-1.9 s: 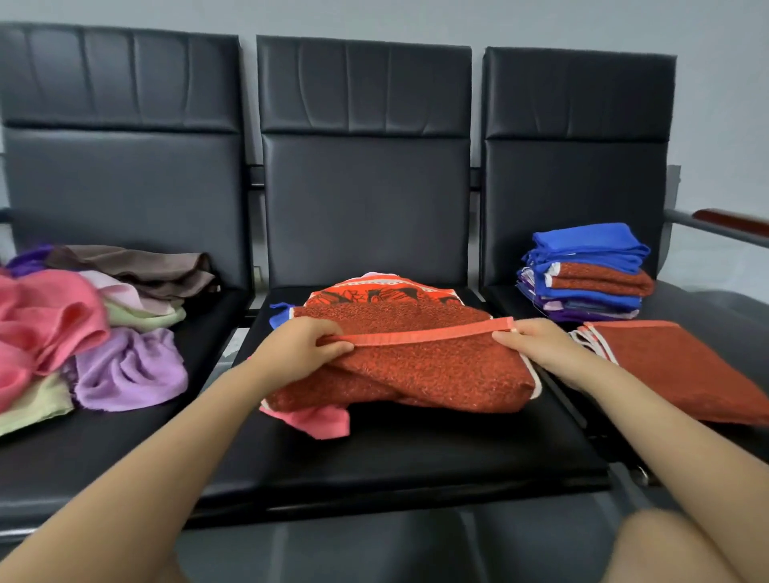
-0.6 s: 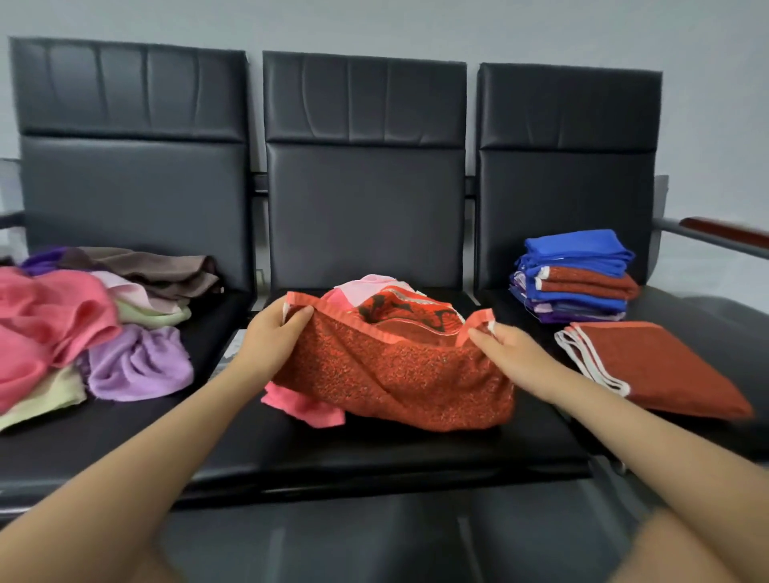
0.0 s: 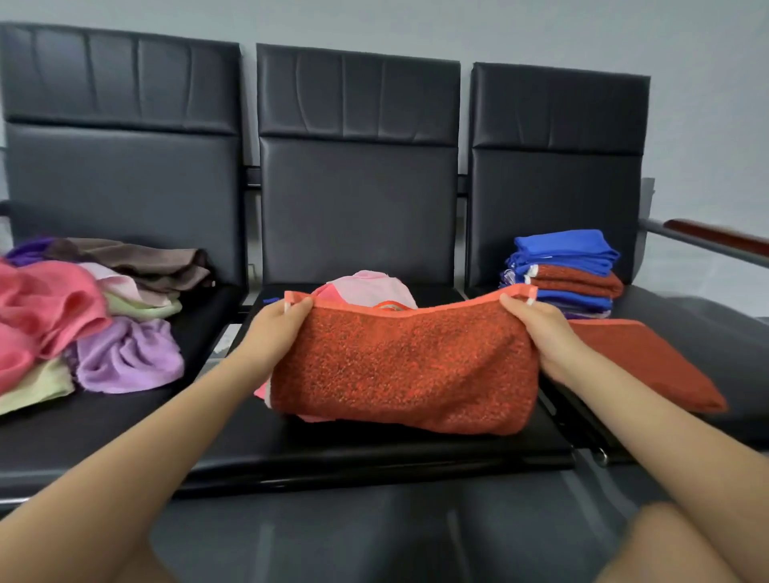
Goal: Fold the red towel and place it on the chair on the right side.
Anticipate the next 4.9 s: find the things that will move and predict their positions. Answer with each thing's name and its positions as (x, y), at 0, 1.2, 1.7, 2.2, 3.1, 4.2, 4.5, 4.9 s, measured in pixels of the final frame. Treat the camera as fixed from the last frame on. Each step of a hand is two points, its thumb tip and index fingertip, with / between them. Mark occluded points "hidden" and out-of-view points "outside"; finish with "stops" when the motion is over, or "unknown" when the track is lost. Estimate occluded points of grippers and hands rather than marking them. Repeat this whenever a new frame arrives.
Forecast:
red-orange patterned towel: (406, 364) (392, 364) (391, 366) (389, 358) (404, 289) (394, 403) (377, 398) (383, 386)
left hand: (310, 299)/(319, 311) (306, 307)/(308, 316) (308, 314)/(306, 327) (300, 291)/(300, 306) (279, 116)/(283, 126) (302, 290)/(281, 280) (294, 331)/(284, 328) (297, 400)/(297, 401)
right hand: (496, 300)/(491, 309) (439, 312)/(438, 312) (432, 319)/(434, 310) (442, 310)/(447, 316) (541, 141)/(538, 149) (432, 302)/(434, 290) (395, 363)/(395, 367) (408, 487)/(383, 431)

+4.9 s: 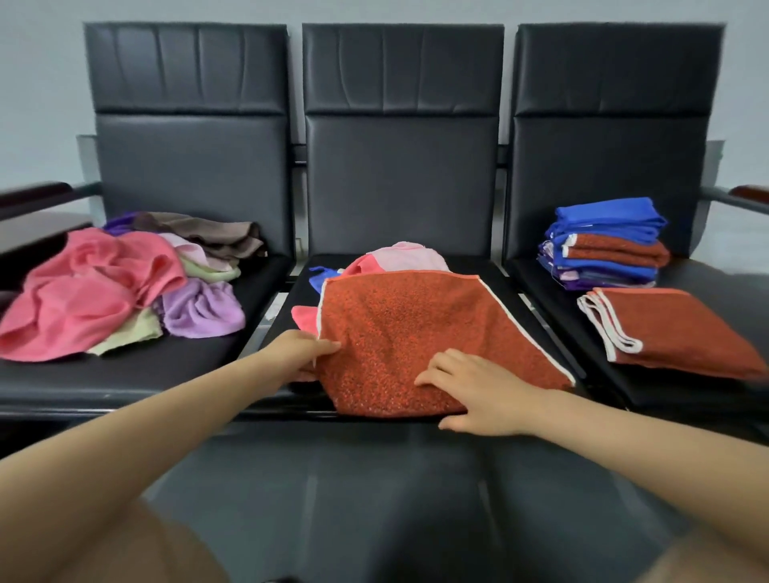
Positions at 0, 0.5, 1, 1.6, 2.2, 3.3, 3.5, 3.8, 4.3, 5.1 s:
red-orange patterned towel: (415, 339) (422, 332) (414, 323) (415, 320) (422, 343) (422, 335) (419, 332) (425, 328) (404, 326) (400, 326)
left hand: (339, 348)/(339, 349) (330, 333)/(333, 345) (389, 391)/(381, 360) (350, 315)/(329, 326) (343, 317)/(334, 331) (337, 287)/(323, 288) (332, 287)/(328, 304) (340, 295)/(333, 302) (320, 271)/(329, 267) (375, 278)/(376, 276)
right hand: (435, 425)/(413, 378) (436, 411)/(412, 373) (421, 367)/(423, 369) (500, 327)/(507, 339) (498, 330)/(504, 347) (484, 309)/(509, 294) (488, 317)/(512, 323) (499, 317)/(509, 320) (455, 257)/(450, 263) (432, 294)/(442, 286)

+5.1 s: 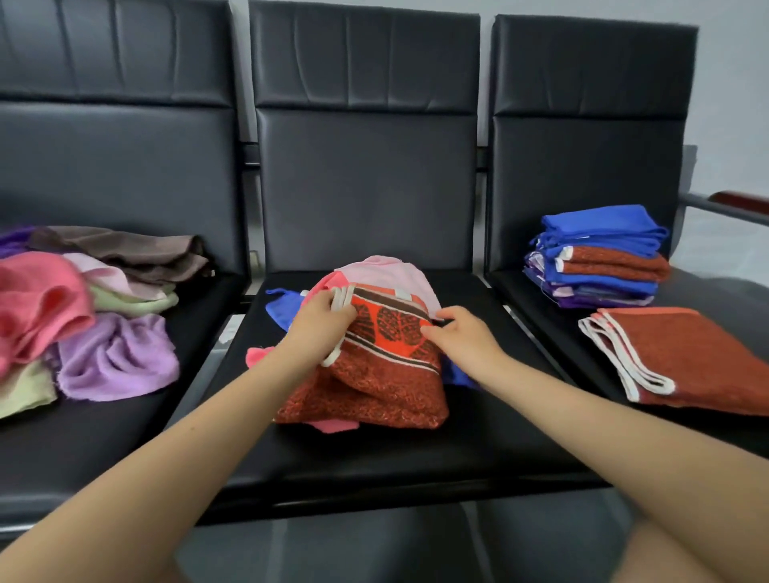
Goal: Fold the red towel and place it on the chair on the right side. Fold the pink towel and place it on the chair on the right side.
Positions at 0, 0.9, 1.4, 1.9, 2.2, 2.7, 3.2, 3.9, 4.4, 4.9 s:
red-orange patterned towel: (379, 358) (389, 316) (535, 300) (638, 348) (637, 327) (667, 329) stops
small pale pink towel: (390, 273) (390, 273) (390, 273) (390, 273) (390, 273) (390, 273) (391, 287) (353, 277) (344, 287) (358, 276)
left hand: (348, 308)/(349, 306) (364, 298)/(366, 294) (536, 294)/(535, 272) (651, 352)/(611, 341) (631, 326)/(616, 339) (378, 304)/(388, 311) (398, 307)/(391, 327) (301, 280)/(319, 277) (310, 310)/(317, 321) (305, 253)/(327, 257)
right hand: (418, 325)/(429, 313) (426, 290)/(405, 298) (617, 303)/(624, 268) (738, 355)/(755, 375) (744, 334)/outside (494, 326)/(494, 336) (442, 311)/(437, 320) (390, 282)/(386, 307) (376, 280)/(370, 273) (398, 276)/(395, 268)

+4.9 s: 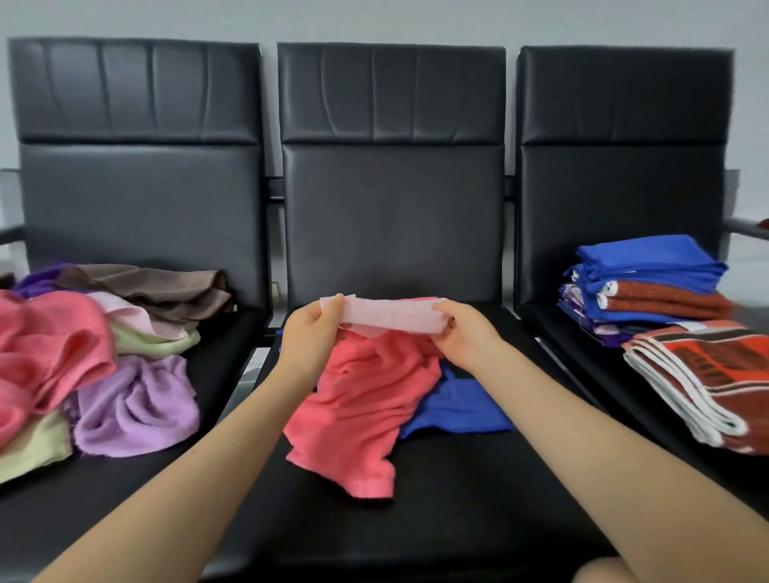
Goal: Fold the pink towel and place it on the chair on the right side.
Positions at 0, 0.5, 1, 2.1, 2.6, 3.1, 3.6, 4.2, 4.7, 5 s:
small pale pink towel: (387, 315) (423, 338) (411, 391) (422, 384) (483, 351) (433, 442) (424, 440) (433, 436) (428, 425) (432, 409)
left hand: (335, 295)/(358, 300) (363, 304)/(369, 332) (353, 410)/(340, 378) (358, 375)/(315, 390) (367, 226)/(387, 247) (353, 316)/(347, 335) (351, 337)/(342, 323) (423, 458)/(416, 465) (458, 547)/(421, 509) (419, 441)/(393, 448)
right hand: (431, 315)/(428, 307) (493, 325)/(487, 314) (469, 446)/(467, 441) (509, 350)/(500, 367) (563, 235)/(553, 242) (520, 322)/(515, 331) (482, 351)/(493, 330) (479, 490)/(496, 483) (489, 479)/(490, 486) (526, 414)/(512, 419)

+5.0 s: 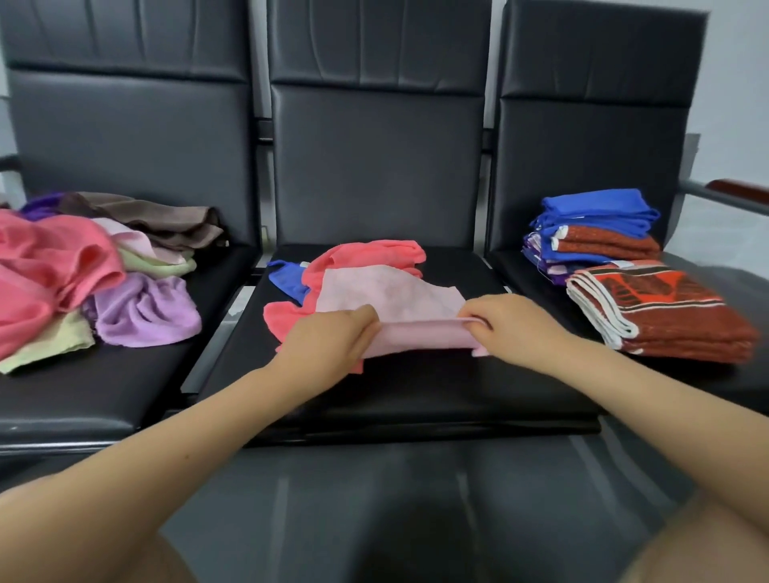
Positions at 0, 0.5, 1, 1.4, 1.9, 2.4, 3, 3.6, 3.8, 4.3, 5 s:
small pale pink towel: (394, 310) (417, 325) (426, 347) (426, 351) (427, 346) (378, 334) (375, 336) (462, 312) (526, 293) (658, 294) (658, 294)
left hand: (380, 323)/(361, 335) (354, 320)/(320, 341) (357, 288)/(357, 298) (359, 300)/(362, 293) (350, 323)/(336, 329) (314, 309)/(321, 316) (346, 301)/(340, 321) (431, 281)/(436, 279) (488, 274)/(494, 274) (611, 299)/(616, 305) (315, 282)/(323, 282)
right hand: (469, 317)/(459, 323) (503, 337)/(518, 353) (498, 317)/(511, 336) (485, 325)/(495, 320) (484, 343)/(496, 351) (386, 293)/(389, 294) (409, 321)/(426, 320) (491, 287)/(488, 284) (567, 274)/(554, 260) (697, 297)/(713, 280) (450, 301)/(447, 310)

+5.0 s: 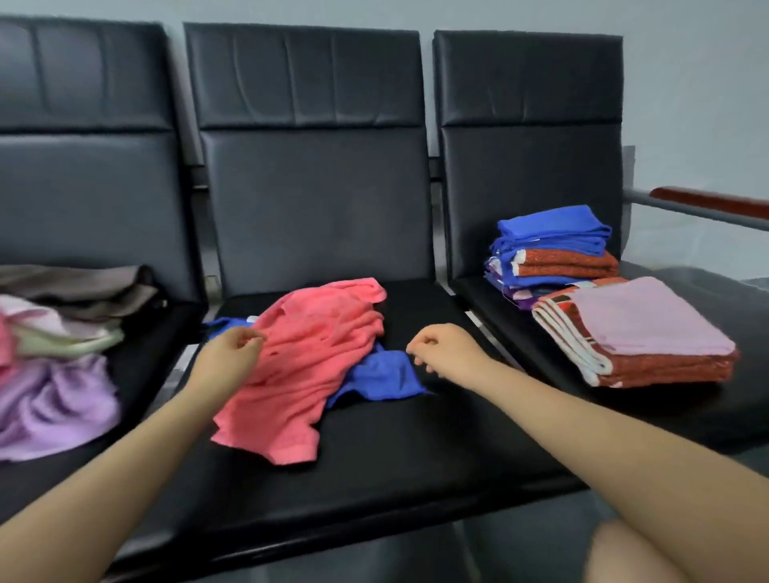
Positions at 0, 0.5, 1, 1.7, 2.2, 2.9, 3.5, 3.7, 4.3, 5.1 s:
coral pink towel: (306, 361) (287, 367) (287, 364) (288, 366) (321, 359) (345, 345) (353, 399) (359, 402) (345, 374) (351, 381)
left hand: (257, 345)/(267, 342) (232, 346)/(229, 365) (246, 359)/(233, 392) (223, 373)/(222, 398) (272, 375)/(248, 401) (201, 321)/(209, 331) (277, 380)/(267, 371) (283, 343)/(269, 344) (257, 324)/(260, 322) (279, 325)/(266, 347)
right hand: (412, 347)/(409, 358) (322, 312)/(347, 346) (356, 291)/(348, 290) (299, 368)/(291, 341) (398, 345)/(415, 362) (501, 323)/(480, 306) (456, 358)/(464, 367) (413, 319)/(417, 324) (371, 298)/(383, 316) (388, 299)/(399, 304)

